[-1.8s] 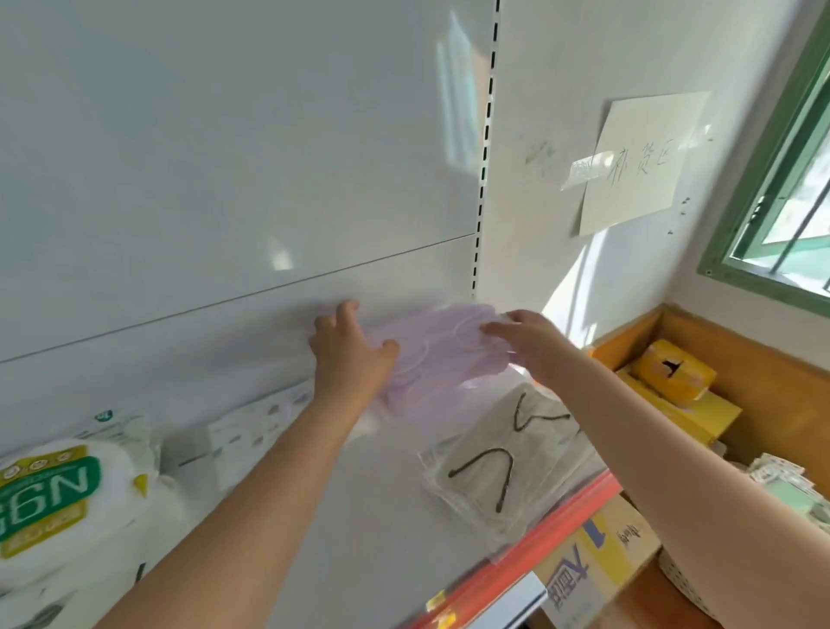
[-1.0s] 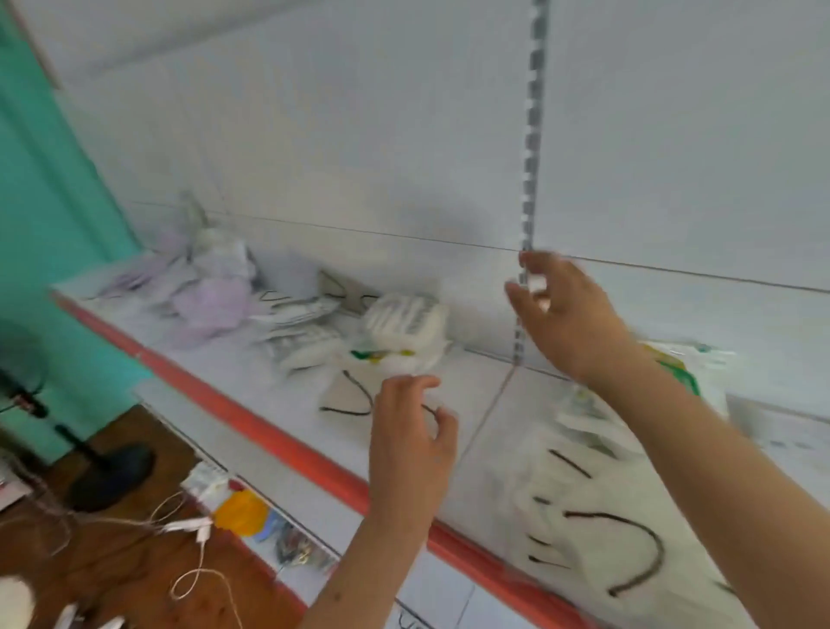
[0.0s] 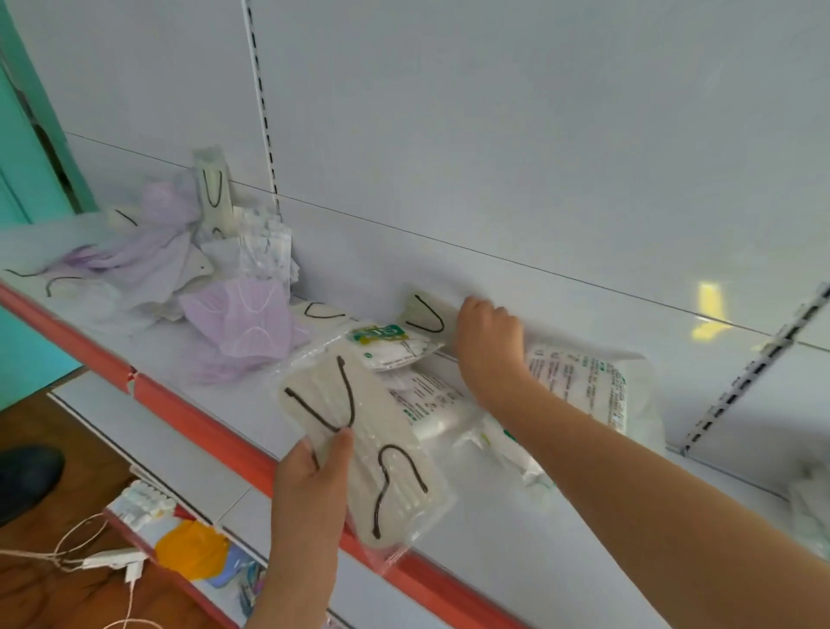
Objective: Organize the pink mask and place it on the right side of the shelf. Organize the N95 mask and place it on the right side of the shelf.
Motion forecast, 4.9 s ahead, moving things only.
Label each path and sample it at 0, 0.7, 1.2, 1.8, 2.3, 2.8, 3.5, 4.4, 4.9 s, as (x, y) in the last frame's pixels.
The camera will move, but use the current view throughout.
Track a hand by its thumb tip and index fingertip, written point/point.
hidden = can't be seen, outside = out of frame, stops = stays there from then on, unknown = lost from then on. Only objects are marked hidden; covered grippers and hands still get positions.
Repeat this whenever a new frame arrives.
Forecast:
white masks with black loops: (363, 444) (310, 425) (200, 441) (126, 351) (70, 307) (117, 292) (392, 330) outside hidden
bunch of wrapped pink masks: (240, 324) (240, 324) (240, 324) (224, 314) (231, 321) (236, 357) stops
left hand: (345, 424)/(354, 446) (301, 412)/(304, 409) (203, 424)/(192, 414) (135, 346)/(137, 333) (87, 313)/(81, 288) (135, 298)/(131, 275) (426, 391)/(437, 375) outside outside
right hand: (472, 335)/(479, 313) (350, 393)/(375, 416) (311, 340)/(331, 334) (252, 311)/(252, 325) (176, 346)/(198, 323) (288, 326)/(295, 326) (491, 316)/(496, 316) unknown

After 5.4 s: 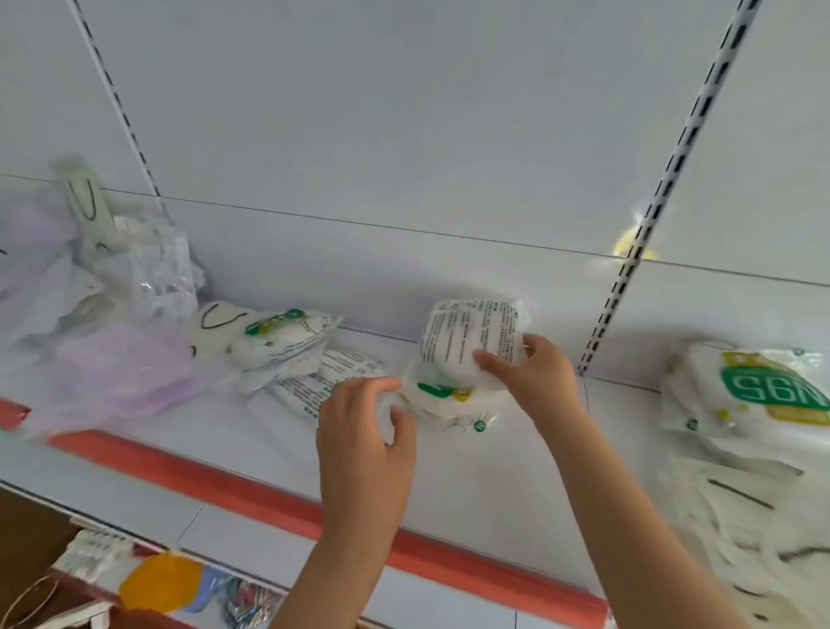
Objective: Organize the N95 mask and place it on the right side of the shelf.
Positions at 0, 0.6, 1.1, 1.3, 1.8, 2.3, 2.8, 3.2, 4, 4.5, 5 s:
N95 mask pack: (472, 335) (602, 359) (672, 398) (672, 398) (622, 379) (585, 409) stops
N95 mask pack: (447, 396) (465, 373) (480, 336) (517, 349) (464, 363) (550, 289) (588, 348) stops
N95 mask pack: (279, 335) (279, 335) (279, 335) (279, 335) (279, 335) (279, 335) (296, 331) (335, 267) (580, 483) (574, 490) hidden
N95 mask pack: (324, 383) (324, 383) (324, 383) (324, 383) (324, 383) (324, 383) (324, 383) (324, 383) (346, 378) (498, 375) (597, 474)
left hand: (395, 411)/(400, 387) (509, 375)/(461, 337) (501, 350)/(508, 310) (535, 396)/(576, 356) (500, 409)/(450, 347) (547, 406)/(506, 323) (311, 352)/(266, 318) (300, 291)/(309, 280) (395, 417)/(355, 361) (452, 358)/(474, 370) (493, 431)/(486, 400)
right hand: (474, 351)/(507, 341) (623, 368)/(640, 342) (581, 343)/(545, 337) (593, 357)/(619, 346) (617, 385)/(618, 364) (576, 319)/(601, 315) (572, 340)/(603, 306) (487, 353)/(501, 330) (574, 467)/(570, 459) (587, 423)/(606, 384) (616, 432)/(652, 413)

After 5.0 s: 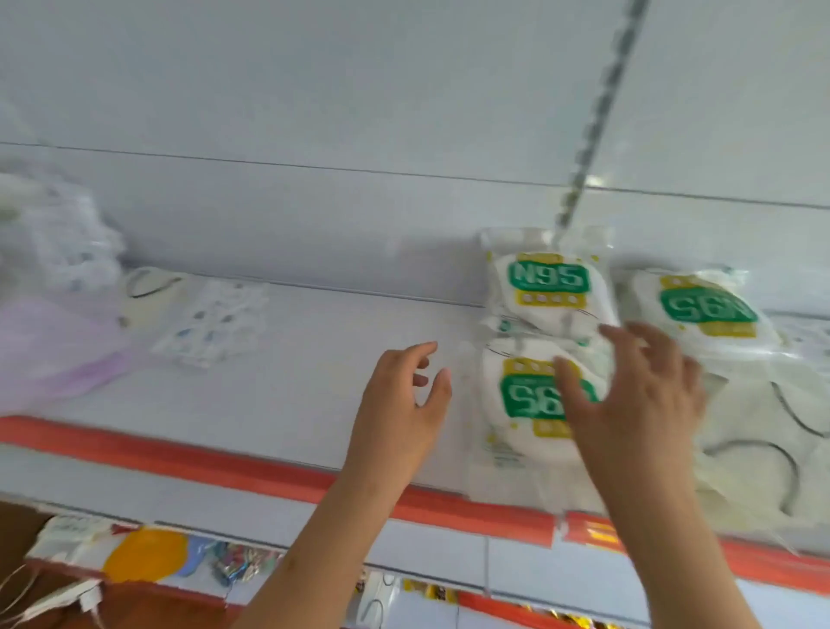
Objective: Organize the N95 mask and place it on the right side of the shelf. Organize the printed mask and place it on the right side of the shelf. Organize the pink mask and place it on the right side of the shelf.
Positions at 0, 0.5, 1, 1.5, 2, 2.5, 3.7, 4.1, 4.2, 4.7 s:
bunch of wrapped pink masks: (52, 353) (52, 353) (52, 353) (52, 353) (52, 353) (52, 353) (52, 353) (33, 350) (50, 338) outside
N95 mask pack: (545, 402) (539, 397) (533, 392) stops
small bunch of printed masks: (214, 322) (214, 322) (211, 320) (231, 320) (579, 356) outside hidden hidden hidden hidden
left hand: (444, 373)/(437, 343) (237, 351)/(222, 334) (164, 307)/(133, 288) (213, 291)/(207, 311) (579, 429)/(602, 390) (791, 355)/(780, 342) (175, 403)/(165, 375) outside outside outside
right hand: (561, 361)/(595, 339) (249, 301)/(289, 300) (238, 315)/(248, 299) (276, 305)/(297, 299) (633, 293)/(610, 286) outside (147, 231)/(185, 188) outside/(12, 342) outside/(31, 355) outside

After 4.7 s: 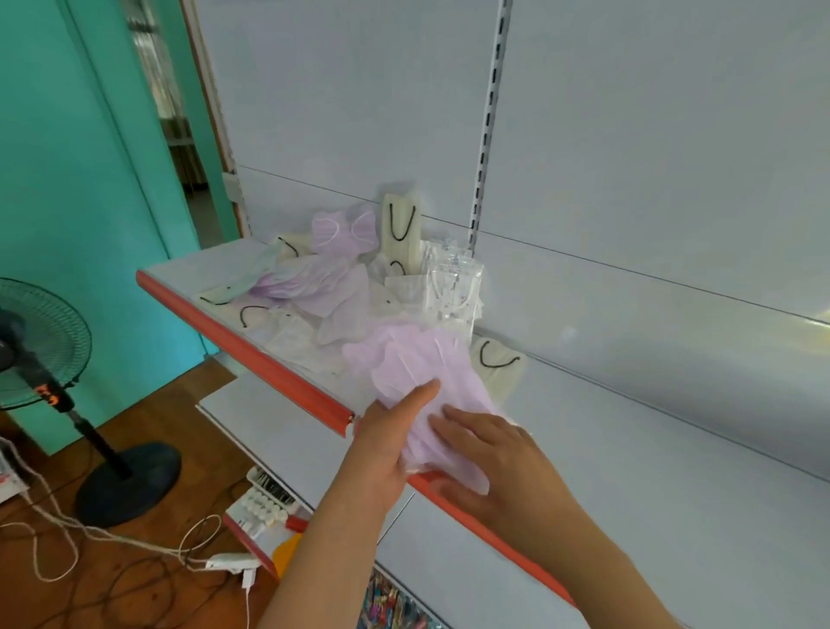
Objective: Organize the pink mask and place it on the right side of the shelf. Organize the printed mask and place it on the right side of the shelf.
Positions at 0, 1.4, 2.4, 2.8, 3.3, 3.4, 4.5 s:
bunch of wrapped pink masks: (425, 389) (672, 460) hidden hidden hidden hidden hidden
left hand: (441, 388)/(437, 388) (645, 490)/(644, 483) unknown
right hand: (444, 468)/(439, 430) (694, 441)/(682, 425) unknown

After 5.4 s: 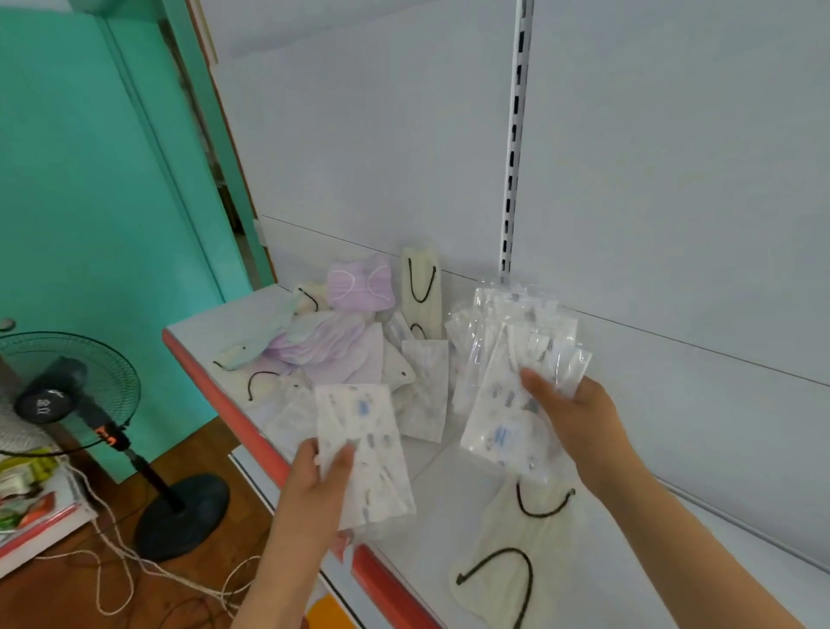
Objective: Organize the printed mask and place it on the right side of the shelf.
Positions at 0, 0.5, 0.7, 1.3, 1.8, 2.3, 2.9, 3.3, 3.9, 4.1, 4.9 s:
stack of printed masks: (363, 454) (452, 455) (468, 460) (466, 495) (439, 482) (396, 472) (347, 445) (335, 455) (430, 420) (412, 430) (282, 438)
wrapped printed masks: (521, 396) (682, 518) (726, 618) hidden hidden hidden hidden hidden hidden hidden hidden
left hand: (350, 434)/(343, 432) (439, 439)/(455, 426) (456, 440)/(478, 422) (464, 466)/(469, 441) (441, 468)/(446, 451) (402, 465)/(402, 442) (370, 444)/(358, 416) (356, 450)/(344, 423) (451, 455)/(454, 405) (434, 479)/(439, 428) (308, 424)/(288, 413)
right hand: (528, 381)/(524, 386) (701, 508)/(710, 532) (770, 597)/(783, 602) (625, 581)/(685, 544) (489, 501)/(488, 490) (619, 463)/(623, 460) (489, 438)/(545, 411) (526, 393)/(543, 397) (466, 422)/(467, 401) (447, 413)/(454, 374) (424, 378)/(422, 386)

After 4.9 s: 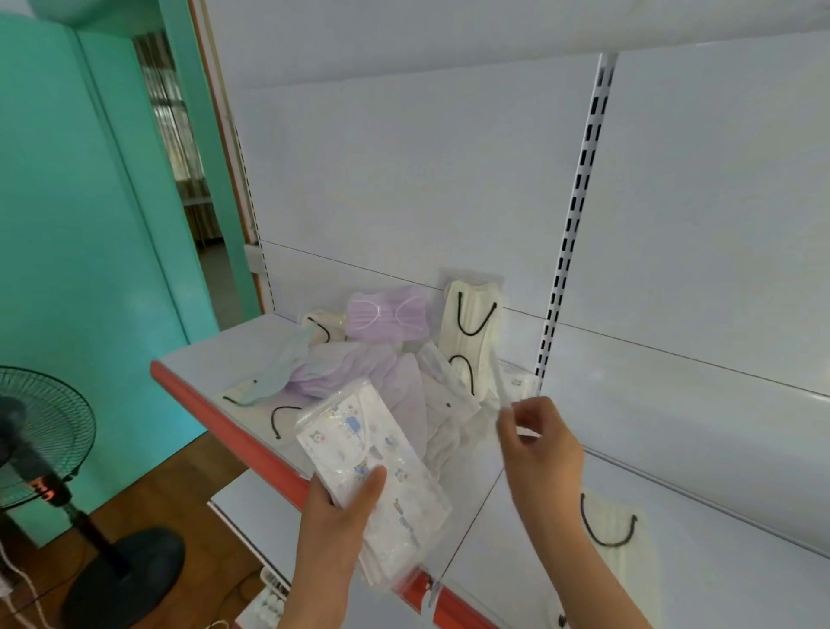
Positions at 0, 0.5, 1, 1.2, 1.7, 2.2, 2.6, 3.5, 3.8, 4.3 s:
stack of printed masks: (373, 477) (399, 483) (399, 507) (418, 503) (578, 505) (788, 559) outside outside outside hidden
few printed mask packets: (519, 384) (519, 384) (491, 379) (544, 340) (643, 475) hidden hidden hidden hidden hidden
left hand: (381, 461)/(358, 450) (398, 472)/(384, 454) (393, 490)/(374, 475) (413, 487)/(400, 467) (525, 450)/(533, 441) (772, 577)/(769, 522) outside outside outside unknown
right hand: (504, 408)/(504, 416) (514, 411)/(521, 389) (512, 380)/(528, 405) (589, 357)/(592, 425) (638, 525)/(678, 619) outside outside outside outside unknown

